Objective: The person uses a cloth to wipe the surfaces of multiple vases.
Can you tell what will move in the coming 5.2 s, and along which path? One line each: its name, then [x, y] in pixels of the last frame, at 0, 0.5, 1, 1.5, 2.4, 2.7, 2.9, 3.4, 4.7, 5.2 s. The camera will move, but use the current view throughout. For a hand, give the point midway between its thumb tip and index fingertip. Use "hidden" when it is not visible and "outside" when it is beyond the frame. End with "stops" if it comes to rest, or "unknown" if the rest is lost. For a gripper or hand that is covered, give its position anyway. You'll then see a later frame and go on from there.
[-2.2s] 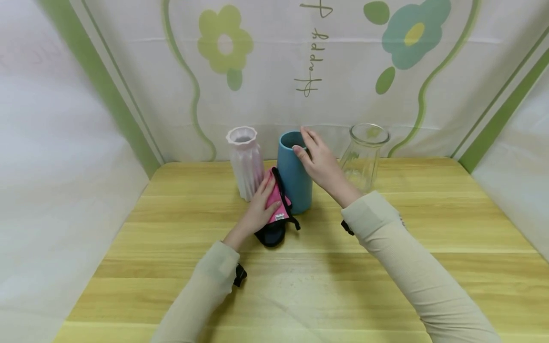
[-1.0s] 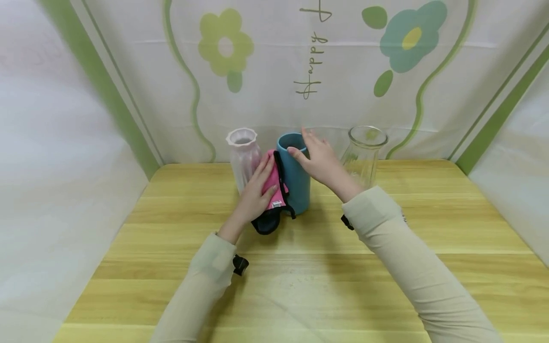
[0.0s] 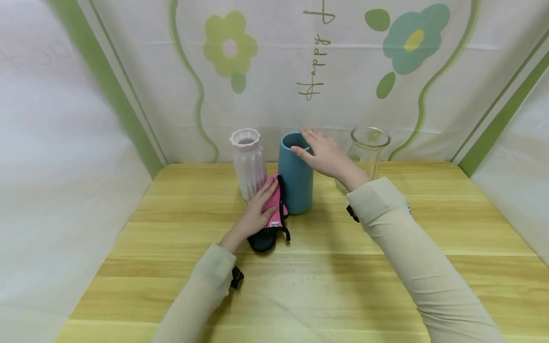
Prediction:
pink and black cloth: [270, 217] [274, 198] [275, 211] [273, 214] [273, 208] [271, 215] [271, 216] [273, 195] [267, 219] [273, 191]
left hand: [277, 194] [278, 173] [279, 188] [277, 190] [277, 185] [274, 194] [274, 193] [273, 171] [274, 199] [274, 168]

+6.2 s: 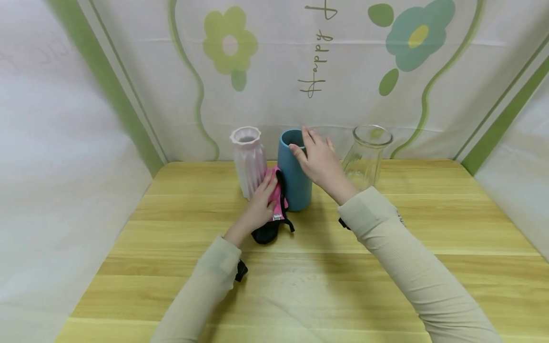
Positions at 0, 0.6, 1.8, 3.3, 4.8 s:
pink and black cloth: [274, 210] [272, 216] [273, 207] [276, 188] [271, 219]
left hand: [277, 189] [276, 196] [277, 185] [276, 164] [275, 198]

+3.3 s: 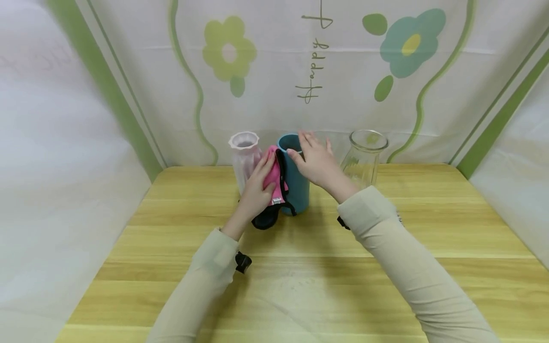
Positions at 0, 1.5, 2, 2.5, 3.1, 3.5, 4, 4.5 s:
pink and black cloth: [274, 191] [269, 222] [271, 204] [275, 207] [270, 223] [269, 221] [274, 202] [272, 214]
left hand: [274, 168] [273, 202] [273, 180] [278, 184] [276, 202] [276, 200] [277, 177] [280, 193]

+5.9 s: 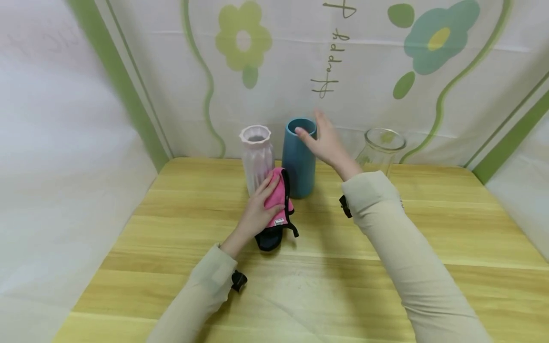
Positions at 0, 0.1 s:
right hand: [309, 117] [320, 112]

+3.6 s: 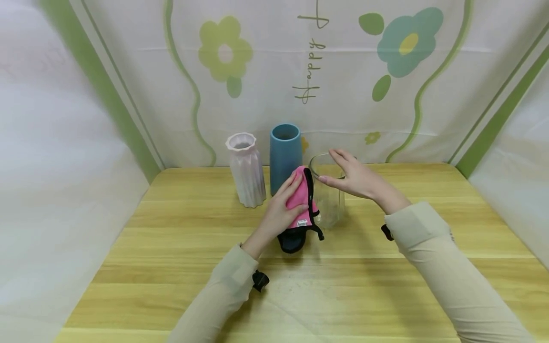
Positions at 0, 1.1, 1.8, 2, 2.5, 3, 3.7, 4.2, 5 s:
pink and black cloth: [298, 212] [311, 209] [303, 218] [298, 221] [297, 221] [298, 211] [296, 219] stops
left hand: [306, 190] [313, 188] [312, 198] [308, 201] [306, 201] [306, 189] [307, 201] [305, 193] [309, 197]

